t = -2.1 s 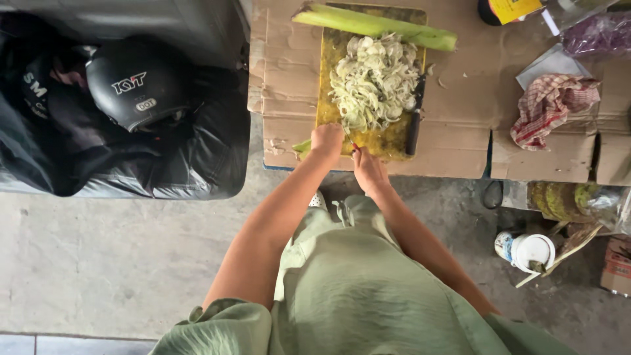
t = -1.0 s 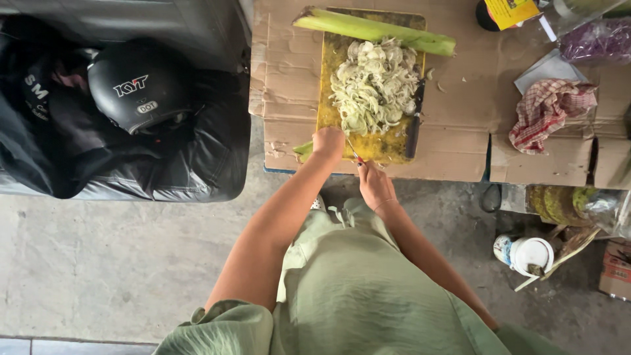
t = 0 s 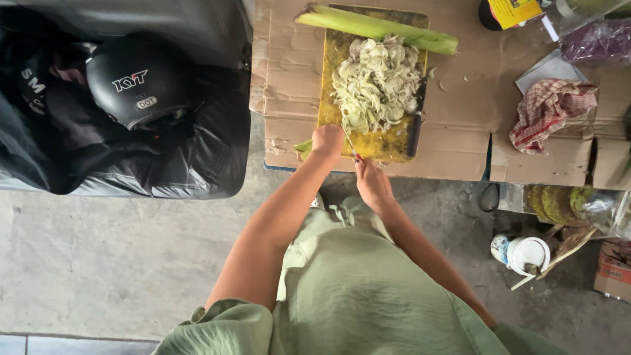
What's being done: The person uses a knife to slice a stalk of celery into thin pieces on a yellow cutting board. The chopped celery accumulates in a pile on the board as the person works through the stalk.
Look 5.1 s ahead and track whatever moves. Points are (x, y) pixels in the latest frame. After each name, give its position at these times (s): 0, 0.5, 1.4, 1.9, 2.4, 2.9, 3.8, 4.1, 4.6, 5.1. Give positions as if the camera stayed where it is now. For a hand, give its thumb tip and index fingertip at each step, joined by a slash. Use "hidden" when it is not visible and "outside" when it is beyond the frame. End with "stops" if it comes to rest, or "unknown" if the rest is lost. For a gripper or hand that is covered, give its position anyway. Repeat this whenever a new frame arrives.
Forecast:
right hand: (360, 161)/(362, 166) (354, 152)/(358, 156) (362, 165)/(365, 168) (354, 151)/(357, 156) (353, 150)/(356, 154) (358, 158)/(361, 164) stops

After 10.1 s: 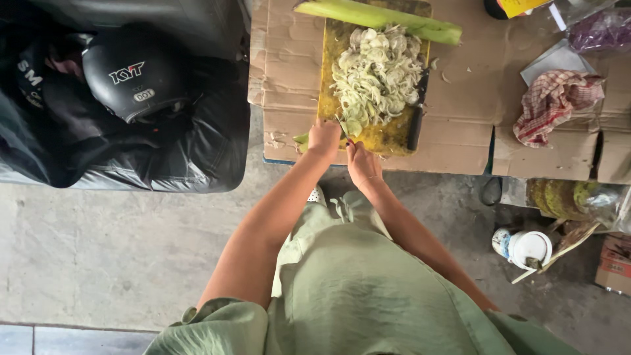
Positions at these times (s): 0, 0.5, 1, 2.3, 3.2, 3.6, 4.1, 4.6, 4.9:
right hand: (351, 146)/(355, 152) (355, 146)/(356, 156) (356, 158)/(358, 162) (356, 158)/(358, 160) (355, 150)/(359, 155) stops

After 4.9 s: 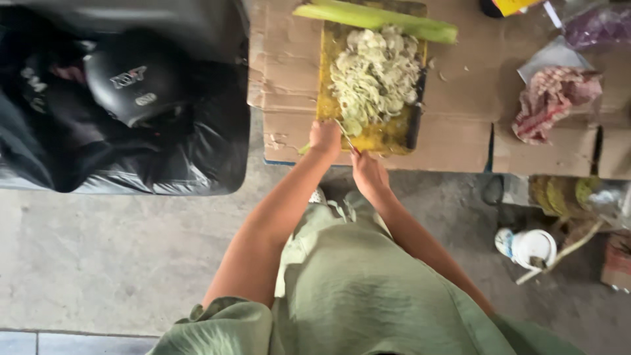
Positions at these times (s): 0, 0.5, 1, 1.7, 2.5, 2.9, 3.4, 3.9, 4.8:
right hand: (352, 153)/(358, 158) (363, 144)/(359, 162) (354, 157)/(357, 161) (353, 152)/(358, 157) (356, 154)/(358, 162) (351, 147)/(357, 153) (358, 155)/(361, 158) (360, 152)/(361, 166) (351, 143)/(359, 150)

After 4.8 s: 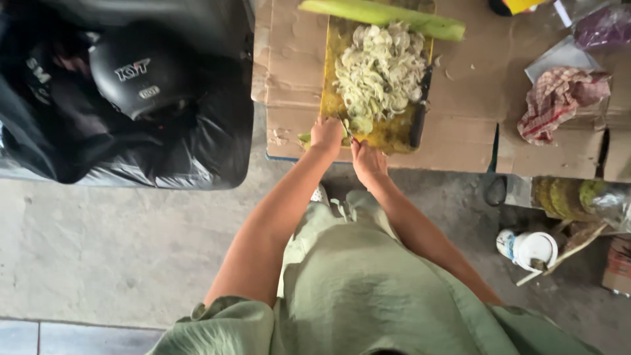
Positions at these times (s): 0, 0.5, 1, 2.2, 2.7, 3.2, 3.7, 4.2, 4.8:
right hand: (353, 141)/(360, 148) (367, 148)/(365, 162) (353, 145)/(358, 153) (357, 149)/(362, 154) (354, 143)/(362, 150) (367, 147)/(370, 145) (362, 148)/(364, 154) (357, 160)/(362, 159) (359, 154)/(362, 158)

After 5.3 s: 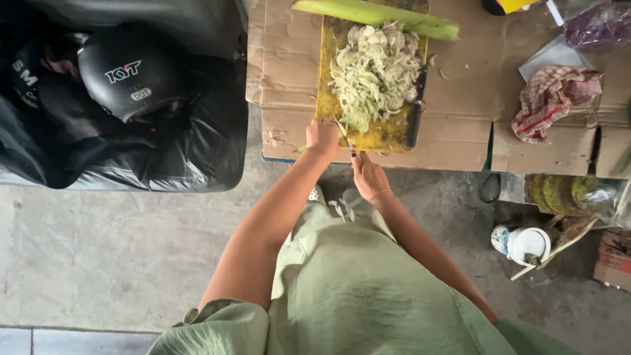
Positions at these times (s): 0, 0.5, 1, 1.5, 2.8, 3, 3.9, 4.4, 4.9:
small red-handled knife: (350, 147) (349, 144) (350, 146) (357, 145) (344, 141) (345, 140) (359, 137) (351, 146) (350, 143)
short celery stalk: (305, 148) (304, 148) (305, 149) (339, 129) (301, 148) stops
right hand: (356, 155)/(357, 161) (352, 151)/(355, 154) (351, 151)/(358, 155) (360, 156)/(365, 159) (348, 149)/(353, 153) (349, 149)/(355, 154) (364, 150)/(362, 148) (356, 156)/(357, 158) (352, 151)/(358, 157)

